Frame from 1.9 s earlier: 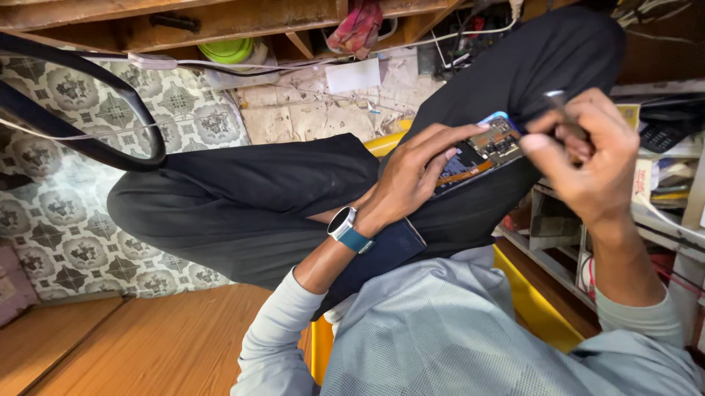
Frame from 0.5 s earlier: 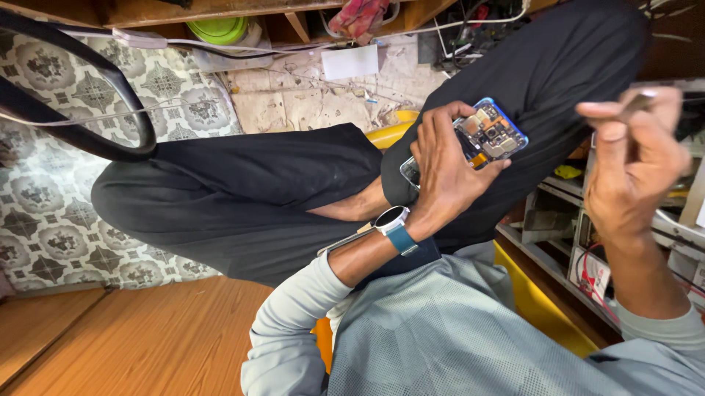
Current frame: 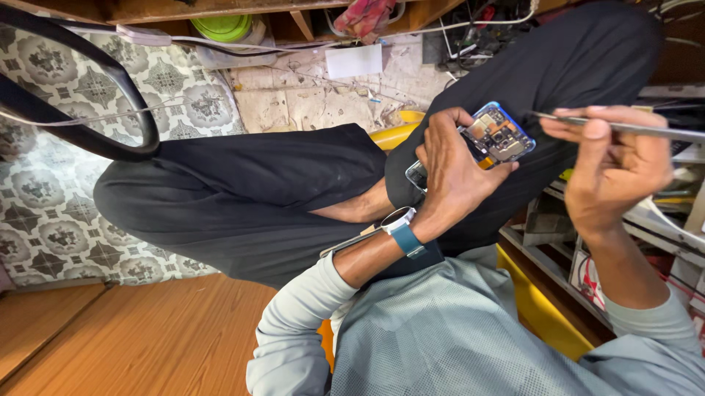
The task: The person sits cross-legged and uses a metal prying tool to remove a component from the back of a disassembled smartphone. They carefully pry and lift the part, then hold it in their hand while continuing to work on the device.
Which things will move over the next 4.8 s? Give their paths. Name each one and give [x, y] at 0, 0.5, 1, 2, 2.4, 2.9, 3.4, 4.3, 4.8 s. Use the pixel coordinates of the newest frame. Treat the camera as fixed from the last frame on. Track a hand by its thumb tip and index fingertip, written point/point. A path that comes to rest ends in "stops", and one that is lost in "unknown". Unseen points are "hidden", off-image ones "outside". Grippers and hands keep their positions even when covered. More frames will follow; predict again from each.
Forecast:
opened blue smartphone: [474, 146] [471, 144] [471, 143] [437, 130] [408, 143] [379, 169] [361, 184] [358, 198] [351, 195]
flat metal prying tool: [619, 128] [601, 167] [609, 167] [533, 136] [497, 122] [462, 118] [475, 148] [419, 144] [421, 205]
left hand: [511, 165]/[466, 119] [511, 162]/[463, 118] [512, 160]/[462, 117] [417, 112]/[396, 98] [373, 154]/[338, 96] [342, 193]/[304, 136] [307, 170]/[332, 114] [380, 216]/[314, 138] [381, 228]/[306, 141]
right hand: [596, 116]/[596, 111] [570, 152]/[590, 145] [576, 154]/[596, 146] [465, 153]/[505, 148] [449, 153]/[480, 144] [425, 159]/[454, 151] [389, 175]/[428, 132] [362, 183]/[399, 176] [362, 198]/[408, 216]

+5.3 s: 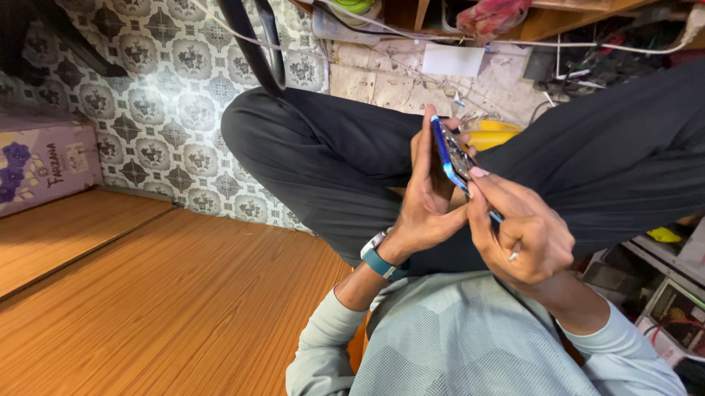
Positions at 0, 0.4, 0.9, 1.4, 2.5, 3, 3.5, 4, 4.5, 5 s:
opened blue smartphone: [459, 165] [459, 165] [458, 167] [487, 170] [486, 176] [491, 161] [494, 158] stops
flat metal prying tool: [515, 249] [509, 271] [511, 275] [493, 275] [572, 134] [549, 175] [491, 206] [486, 209] [494, 201] [484, 218]
left hand: [485, 204]/[425, 114] [483, 202]/[423, 116] [486, 202]/[421, 117] [431, 185]/[453, 125] [437, 147]/[452, 131] [438, 151]/[451, 131] [438, 154]/[454, 134] [435, 154]/[451, 134] stops
right hand: [468, 186]/[506, 225] [467, 194]/[508, 235] [468, 198]/[509, 240] [453, 203]/[492, 235] [518, 156]/[557, 164] [545, 170]/[538, 167] [462, 183]/[467, 169] [469, 184]/[470, 168] [466, 180]/[483, 165] [471, 185]/[484, 172]

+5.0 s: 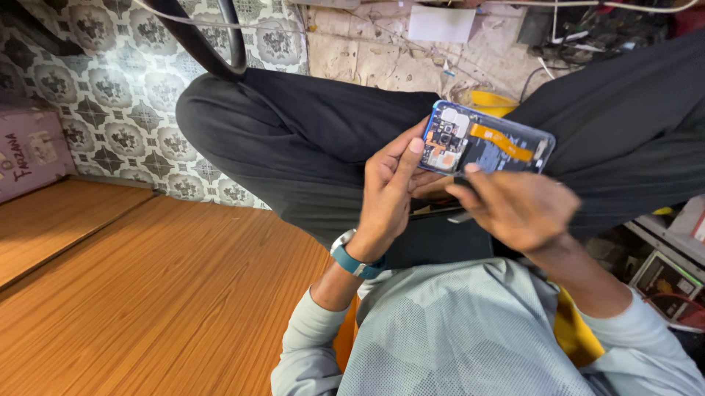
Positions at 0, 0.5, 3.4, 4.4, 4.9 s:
opened blue smartphone: [487, 144] [498, 154] [458, 88] [454, 93] [457, 101]
flat metal prying tool: [474, 213] [591, 121] outside [683, 59] [655, 85]
left hand: [417, 140]/[434, 117] [459, 101]/[486, 95] [408, 35]/[496, 19] [451, 56]/[492, 45] [456, 61]/[496, 55]
right hand: [459, 176]/[473, 163] [562, 140]/[564, 121] outside [605, 58]/[655, 46] [571, 79]/[627, 70]

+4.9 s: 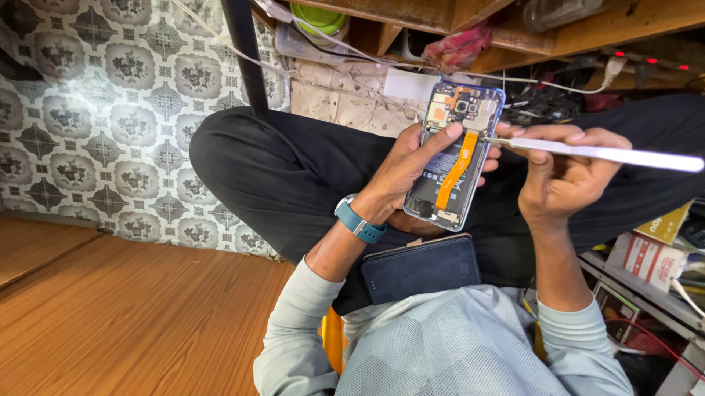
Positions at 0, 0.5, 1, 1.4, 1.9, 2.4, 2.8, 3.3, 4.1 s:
flat metal prying tool: [598, 153] [587, 154] [578, 143] [578, 156] [584, 142] [581, 152] [563, 128] [586, 149] [579, 155]
right hand: [540, 145]/[577, 142] [542, 145]/[573, 144] [538, 139]/[563, 135] [538, 144]/[567, 142] [537, 138]/[566, 136] [530, 142]/[562, 143] [535, 127]/[553, 123] [538, 142]/[569, 143] [542, 146]/[568, 144]

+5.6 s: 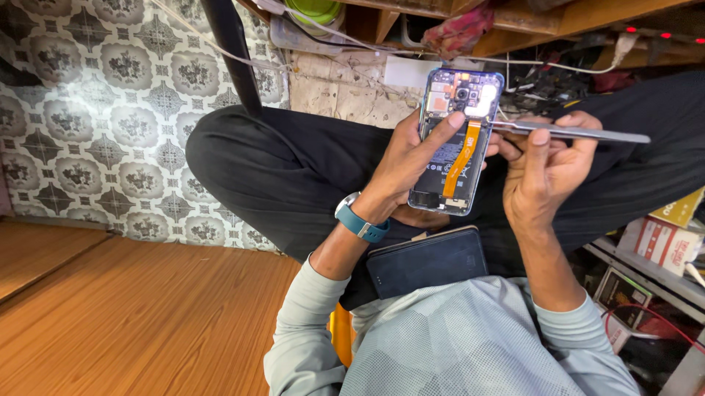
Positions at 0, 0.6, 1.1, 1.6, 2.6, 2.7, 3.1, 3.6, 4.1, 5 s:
opened blue smartphone: [455, 142] [457, 143] [457, 143] [457, 142] [452, 134] [451, 125] [450, 127] [447, 127] stops
flat metal prying tool: [569, 131] [589, 139] [590, 141] [588, 150] [559, 157] [555, 168] [529, 167] [495, 176] [506, 175] [498, 171]
left hand: [459, 115]/[477, 109] [458, 118]/[479, 106] [459, 117]/[481, 104] [462, 120]/[482, 109] [453, 115]/[468, 108] [444, 111]/[461, 97] [444, 111]/[467, 83] [411, 114]/[456, 84] [396, 111]/[454, 82] [389, 125]/[444, 81]
right hand: [542, 127]/[561, 124] [546, 134]/[576, 132] [545, 132]/[577, 133] [539, 135]/[573, 132] [524, 137]/[558, 142] [520, 139]/[558, 139] [500, 134]/[532, 124] [476, 136]/[494, 128] [478, 137]/[502, 132] [475, 135]/[496, 130]

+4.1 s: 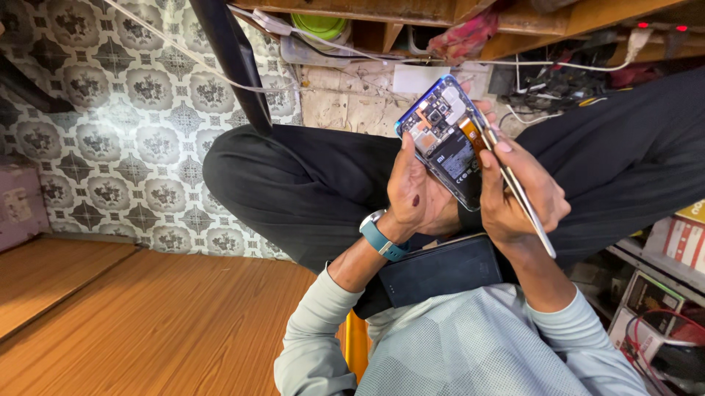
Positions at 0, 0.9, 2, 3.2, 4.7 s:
opened blue smartphone: [451, 141] [448, 141] [441, 141] [454, 159] [454, 157]
flat metal prying tool: [514, 187] [506, 183] [489, 189] [581, 153] [570, 152]
left hand: [401, 127]/[458, 95] [394, 143]/[449, 95] [452, 135]/[458, 107] [469, 134]/[459, 116] [466, 134]/[454, 114]
right hand: [484, 150]/[508, 144] [481, 148]/[502, 142] [471, 153]/[482, 146] [529, 144]/[540, 134] [523, 142]/[529, 136]

